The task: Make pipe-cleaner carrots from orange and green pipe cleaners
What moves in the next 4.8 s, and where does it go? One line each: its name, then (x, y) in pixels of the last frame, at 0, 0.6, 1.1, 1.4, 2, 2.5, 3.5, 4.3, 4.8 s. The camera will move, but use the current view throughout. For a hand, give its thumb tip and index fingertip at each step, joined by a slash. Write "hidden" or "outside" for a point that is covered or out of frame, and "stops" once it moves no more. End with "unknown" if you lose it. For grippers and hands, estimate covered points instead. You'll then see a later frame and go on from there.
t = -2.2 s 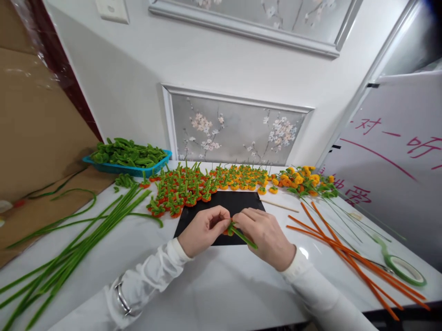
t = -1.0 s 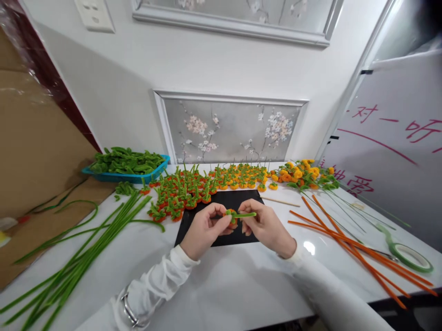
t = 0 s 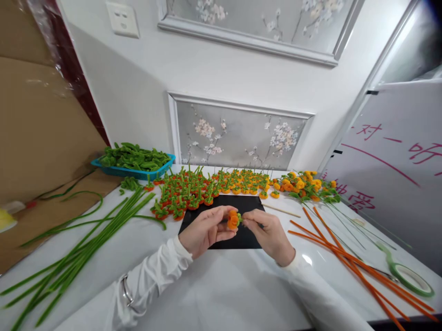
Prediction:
left hand: (229, 213)/(236, 210) (233, 219)/(234, 219) (238, 229)/(240, 212) (238, 231)/(240, 216) (233, 230)/(240, 217) (236, 231)/(243, 219) (241, 236)/(242, 222) (237, 232)/(239, 217) (240, 231)/(241, 222)
right hand: (245, 219)/(241, 224) (246, 222)/(239, 224) (245, 224)/(239, 217) (245, 226)/(238, 211) (243, 225)/(237, 214) (241, 227)/(239, 219) (243, 229)/(237, 225) (243, 230)/(238, 218) (241, 230)/(241, 221)

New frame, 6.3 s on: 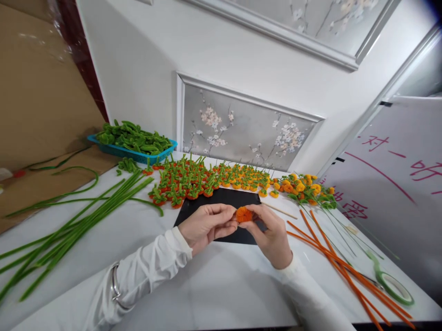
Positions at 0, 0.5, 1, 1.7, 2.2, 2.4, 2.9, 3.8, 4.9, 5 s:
orange pipe-cleaner flower with green stem: (244, 215) (244, 214) (239, 222) (240, 220) (239, 217) (237, 220) (230, 209) (223, 212) (186, 198) (185, 199)
left hand: (237, 213)/(236, 214) (240, 225)/(243, 210) (240, 221)/(241, 218) (239, 217)/(237, 215) (238, 218)/(240, 205) (238, 221)/(240, 210) (234, 216)/(239, 198) (230, 217)/(232, 207) (230, 234)/(238, 233) (228, 228)/(234, 231)
right hand: (242, 222)/(244, 210) (244, 220)/(241, 209) (242, 217)/(234, 222) (243, 215)/(240, 233) (244, 216)/(238, 222) (245, 220)/(240, 216) (234, 224)/(232, 229) (237, 206)/(235, 210) (187, 188)/(186, 174) (192, 186)/(191, 173)

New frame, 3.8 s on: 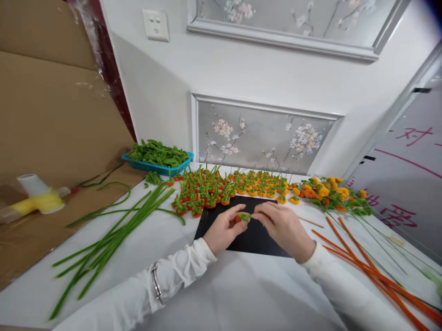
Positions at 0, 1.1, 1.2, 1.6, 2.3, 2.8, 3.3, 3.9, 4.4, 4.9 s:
orange pipe-cleaner flower with green stem: (243, 218) (207, 205) stops
pair of long orange pipe cleaners: (373, 274) (373, 274) (373, 274) (373, 274) (373, 274) (373, 274) (377, 275) (380, 270) (282, 247) (210, 254)
left hand: (252, 224)/(252, 213) (252, 241)/(260, 240) (249, 235)/(256, 238) (254, 222)/(256, 219) (251, 223)/(254, 222) (251, 230)/(257, 230) (252, 230)/(258, 230) (255, 225)/(259, 224) (250, 205)/(251, 203) (239, 197)/(237, 200)
right hand: (257, 212)/(255, 216) (208, 196)/(206, 182) (212, 194)/(211, 181) (253, 204)/(249, 198) (295, 220)/(288, 220) (335, 249)/(324, 233) (340, 246)/(324, 233) (327, 233)/(327, 235) (254, 203)/(254, 207) (256, 200)/(250, 204)

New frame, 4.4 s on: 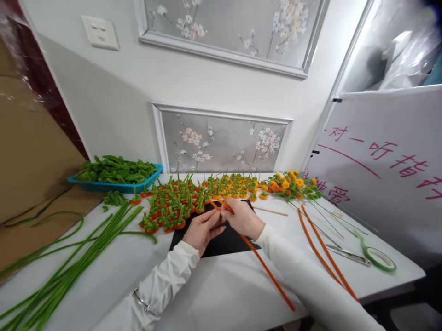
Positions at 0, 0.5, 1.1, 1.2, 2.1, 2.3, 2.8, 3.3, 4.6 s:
pair of long orange pipe cleaners: (251, 246) (184, 273) (192, 273) (192, 274) (201, 286) (201, 286) (200, 284) (195, 280) (198, 256)
left hand: (221, 213)/(223, 210) (211, 208)/(210, 210) (222, 219)/(222, 219) (223, 219)/(222, 219) (221, 217)/(221, 225) (220, 218)/(220, 224) (222, 220)/(222, 225) (222, 224)/(221, 227) (223, 225)/(220, 228)
right hand: (226, 210)/(226, 214) (226, 207)/(223, 211) (221, 217)/(219, 211) (222, 217)/(219, 212) (227, 217)/(218, 218) (228, 218)/(217, 219) (227, 220)/(216, 222) (228, 224)/(211, 220) (225, 223)/(222, 223)

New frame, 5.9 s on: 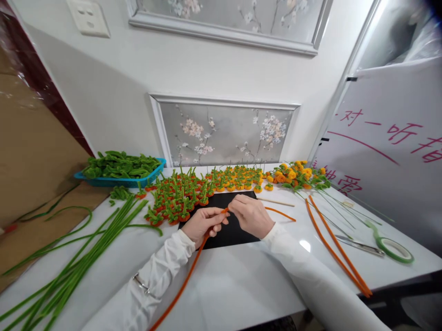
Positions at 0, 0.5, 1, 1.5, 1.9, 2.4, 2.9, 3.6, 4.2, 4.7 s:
pair of long orange pipe cleaners: (207, 236) (230, 212) (215, 230) (227, 213) (217, 227) (223, 219) (228, 215) (227, 219) (230, 215) (260, 200)
left hand: (227, 215)/(228, 217) (222, 218)/(232, 215) (231, 219)/(233, 226) (220, 214)/(228, 207) (230, 217)/(232, 228) (229, 219)/(228, 229) (223, 215)/(224, 219) (229, 222)/(223, 237) (226, 218)/(226, 228) (221, 217)/(224, 223)
right hand: (233, 207)/(232, 213) (236, 211)/(235, 220) (233, 209)/(231, 213) (233, 214)/(236, 225) (232, 211)/(230, 215) (232, 212)/(235, 219) (234, 212)/(237, 223) (232, 217)/(236, 223) (236, 209)/(239, 215) (263, 198)/(263, 202)

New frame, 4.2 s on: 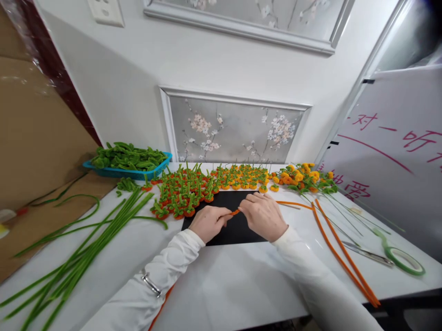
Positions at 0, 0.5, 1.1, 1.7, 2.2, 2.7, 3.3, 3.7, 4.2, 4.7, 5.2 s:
pair of long orange pipe cleaners: (235, 212) (267, 199) (290, 216) (307, 212) (309, 210) (311, 208) (296, 201) (310, 209) (297, 213) (299, 214) (294, 218)
thin wooden stick: (285, 205) (285, 205) (285, 205) (285, 205) (289, 199) (266, 202) (222, 210) (245, 213) (244, 220) (244, 215) (236, 201)
left hand: (232, 215)/(231, 225) (227, 214)/(228, 220) (225, 215)/(230, 216) (243, 199)/(246, 197) (277, 195)/(280, 195) (272, 190)/(275, 190) (235, 209)/(229, 216) (235, 208)/(232, 220) (230, 205)/(235, 231) (236, 221)/(232, 233) (227, 210)/(224, 218)
right hand: (242, 207)/(245, 212) (270, 197)/(269, 202) (248, 202)/(243, 198) (237, 212)/(235, 213) unknown

